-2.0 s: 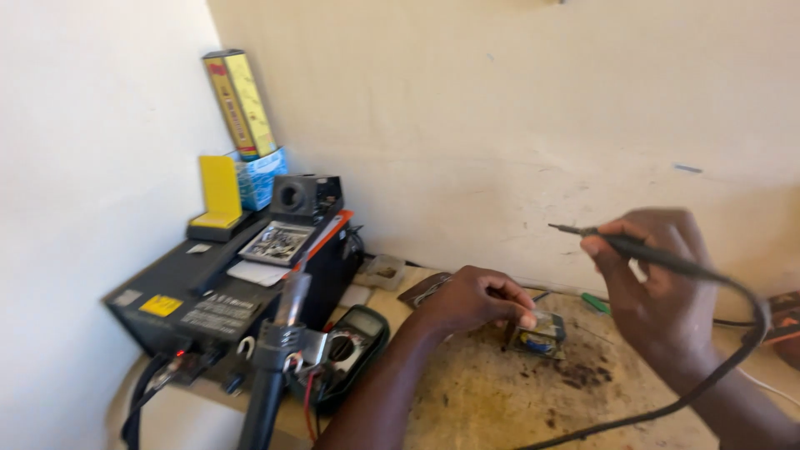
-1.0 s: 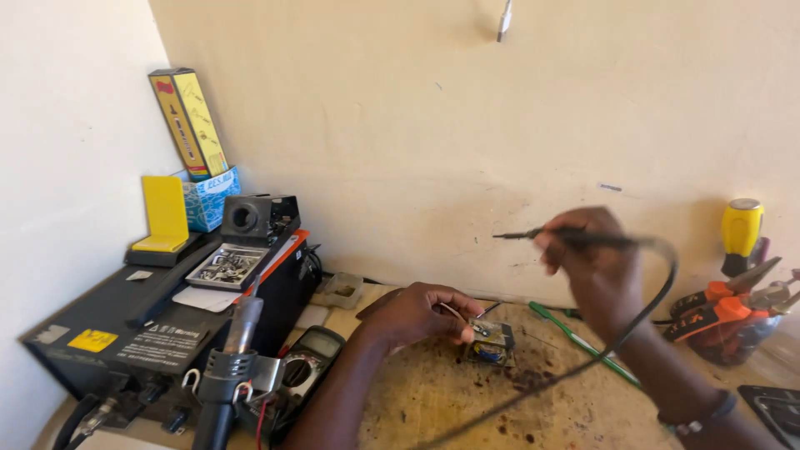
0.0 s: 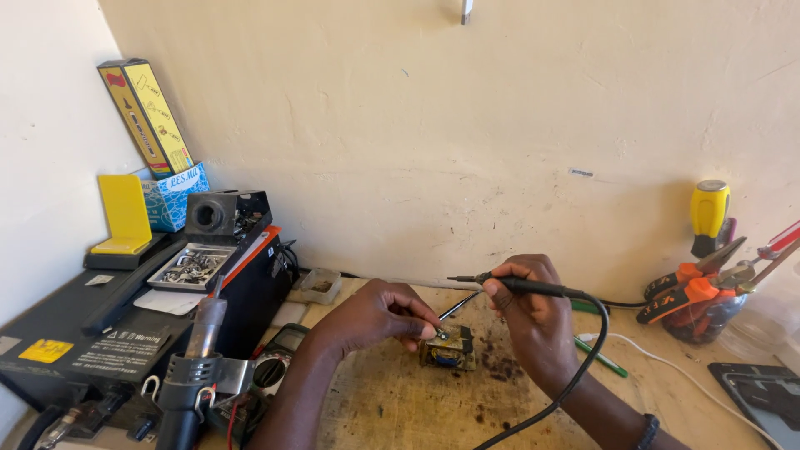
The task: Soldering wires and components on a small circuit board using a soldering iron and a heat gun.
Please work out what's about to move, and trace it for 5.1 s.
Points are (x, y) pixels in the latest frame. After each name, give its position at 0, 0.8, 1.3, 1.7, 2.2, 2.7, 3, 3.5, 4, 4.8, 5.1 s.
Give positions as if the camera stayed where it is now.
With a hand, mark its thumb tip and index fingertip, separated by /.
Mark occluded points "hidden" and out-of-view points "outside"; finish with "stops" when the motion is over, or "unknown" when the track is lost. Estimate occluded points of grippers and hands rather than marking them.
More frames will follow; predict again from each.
black soldering iron: (515, 285) (512, 285) (511, 286) (523, 287) (519, 284) (514, 293) (520, 282) (531, 272) (532, 289) (528, 280) (528, 271)
tiny circuit board: (441, 334) hidden hidden hidden (440, 273) (428, 273) (433, 278) (436, 282) (434, 284) (431, 305) (430, 308)
left hand: (434, 331)/(441, 325) (429, 295)/(442, 298) (436, 293)/(448, 300) (467, 326)/(479, 325) (441, 269)/(444, 274) (429, 282)/(434, 263) (432, 286)/(444, 272) (439, 291)/(448, 277) (440, 292)/(434, 279) (436, 311)/(437, 295) (436, 317)/(440, 302)
right hand: (490, 283)/(493, 278) (489, 282)/(495, 272) (491, 286)/(494, 268) (497, 281)/(503, 266) (497, 280)/(504, 263) (492, 289)/(495, 276) (500, 282)/(506, 271) (506, 273)/(511, 260) (492, 279)/(516, 279) (495, 275)/(511, 271) (504, 271)/(512, 262)

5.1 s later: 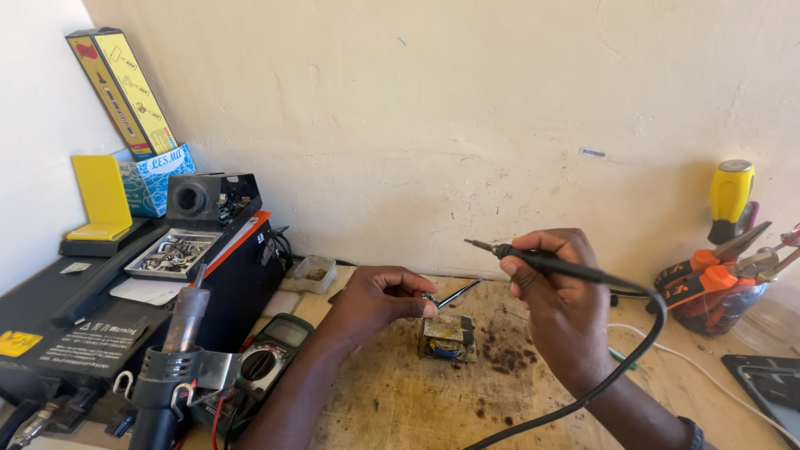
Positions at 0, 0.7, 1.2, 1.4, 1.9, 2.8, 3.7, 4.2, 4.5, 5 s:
black soldering iron: (535, 260) (547, 256) (527, 293) (523, 305) (523, 308) (522, 311) (510, 318) (506, 321) stops
right hand: (509, 260)/(517, 250) (524, 253)/(532, 249) (499, 294)/(510, 285) (489, 302)/(498, 292) (489, 301)/(502, 295) (486, 304)/(497, 297) (476, 310)/(487, 306) (473, 313)/(486, 306) (473, 314)/(486, 309) (474, 320)/(482, 313)

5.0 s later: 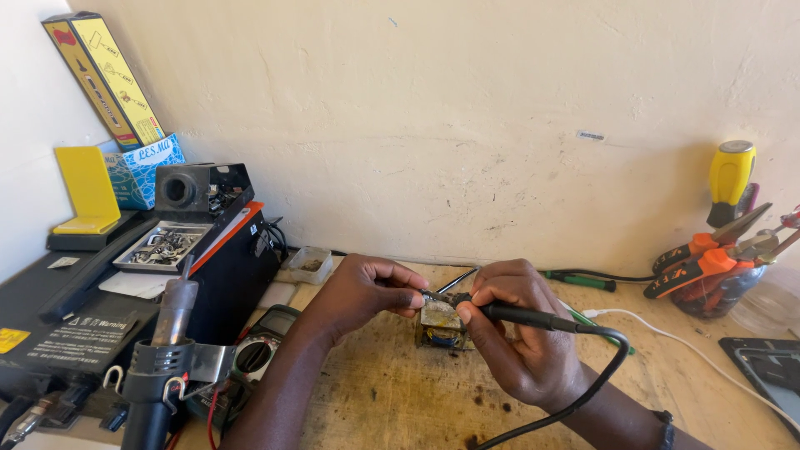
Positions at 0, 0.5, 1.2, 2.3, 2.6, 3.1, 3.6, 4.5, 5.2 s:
black soldering iron: (500, 312) (500, 315) (499, 316) (512, 310) (506, 314) (504, 317) (503, 314) (521, 298) (530, 249)
right hand: (469, 307)/(477, 300) (469, 309)/(478, 302) (467, 312)/(476, 305) (478, 304)/(485, 305) (472, 310)/(480, 310) (471, 311)/(479, 310) (470, 312)/(478, 312) (494, 295)/(502, 291) (506, 251)/(511, 239)

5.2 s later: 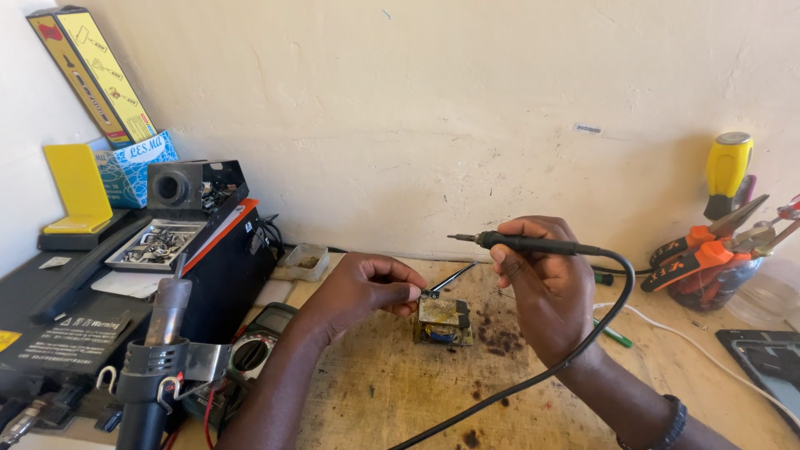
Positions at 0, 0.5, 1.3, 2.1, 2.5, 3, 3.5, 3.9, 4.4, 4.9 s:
black soldering iron: (525, 244) (532, 251) (514, 294) (510, 303) (506, 306) (503, 309) (503, 310) (501, 312) (511, 307) (522, 290)
right hand: (501, 246)/(506, 234) (510, 250)/(523, 239) (493, 304)/(497, 292) (491, 311)/(488, 302) (487, 311)/(485, 303) (484, 315)/(480, 312) (489, 317)/(481, 313) (488, 319)/(480, 314) (494, 316)/(489, 306) (502, 291)/(505, 283)

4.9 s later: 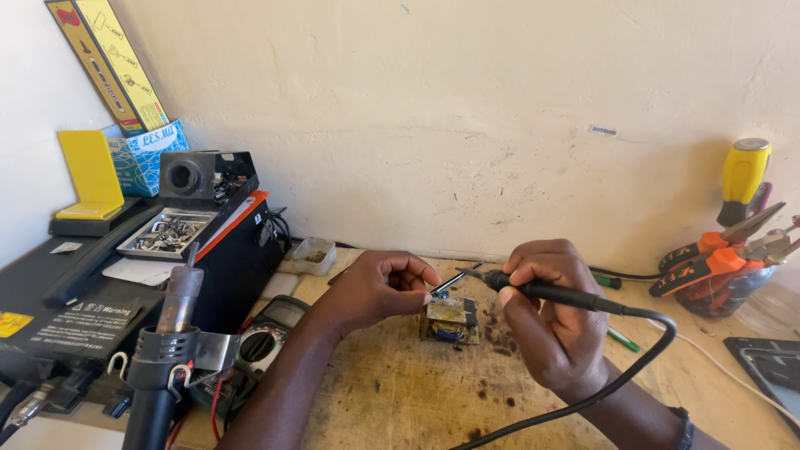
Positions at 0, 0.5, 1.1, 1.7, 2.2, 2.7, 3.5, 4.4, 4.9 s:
black soldering iron: (535, 289) (543, 273) (540, 272) (391, 122) (77, 94) (130, 144) (140, 187) stops
left hand: (427, 299)/(439, 287) (426, 295)/(440, 293) (427, 294)/(439, 293) (430, 292)/(442, 291) (421, 299)/(425, 298) (430, 300)/(432, 260) (418, 260)/(423, 264) (422, 243)/(424, 257) (431, 271)/(433, 274)
right hand: (513, 290)/(517, 282) (516, 270)/(522, 264) (513, 266)/(521, 262) (362, 124)/(377, 136) (84, 121)/(108, 110) (167, 175)/(161, 164) (376, 188)/(363, 175) (439, 338)/(445, 294) (464, 291)/(444, 282)

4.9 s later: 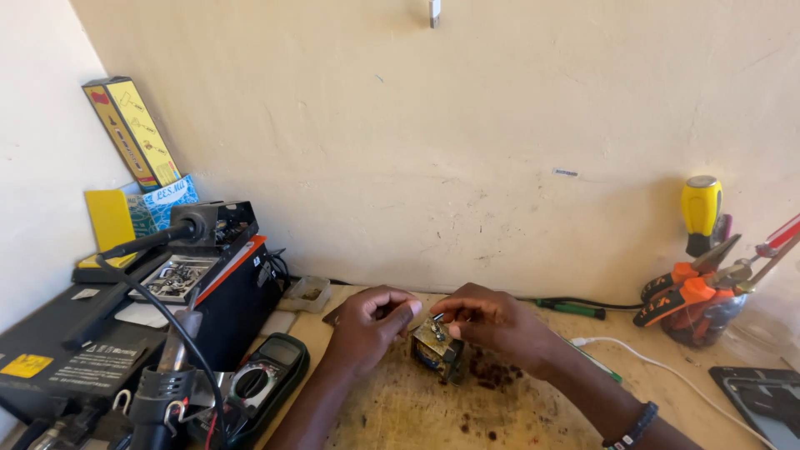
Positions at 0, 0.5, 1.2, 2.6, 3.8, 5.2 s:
tiny circuit board: (439, 328) (437, 331) (437, 327) (436, 323) (435, 323) (419, 309)
left hand: (417, 305)/(420, 307) (430, 325)/(435, 323) (430, 328)/(432, 326) (420, 318)/(424, 307) (421, 312)/(425, 302) (408, 302)/(412, 292)
right hand: (447, 324)/(430, 315) (439, 327)/(438, 326) (441, 324)/(437, 326) (447, 324)/(443, 321) (445, 323)/(442, 320) (447, 383)/(421, 318)

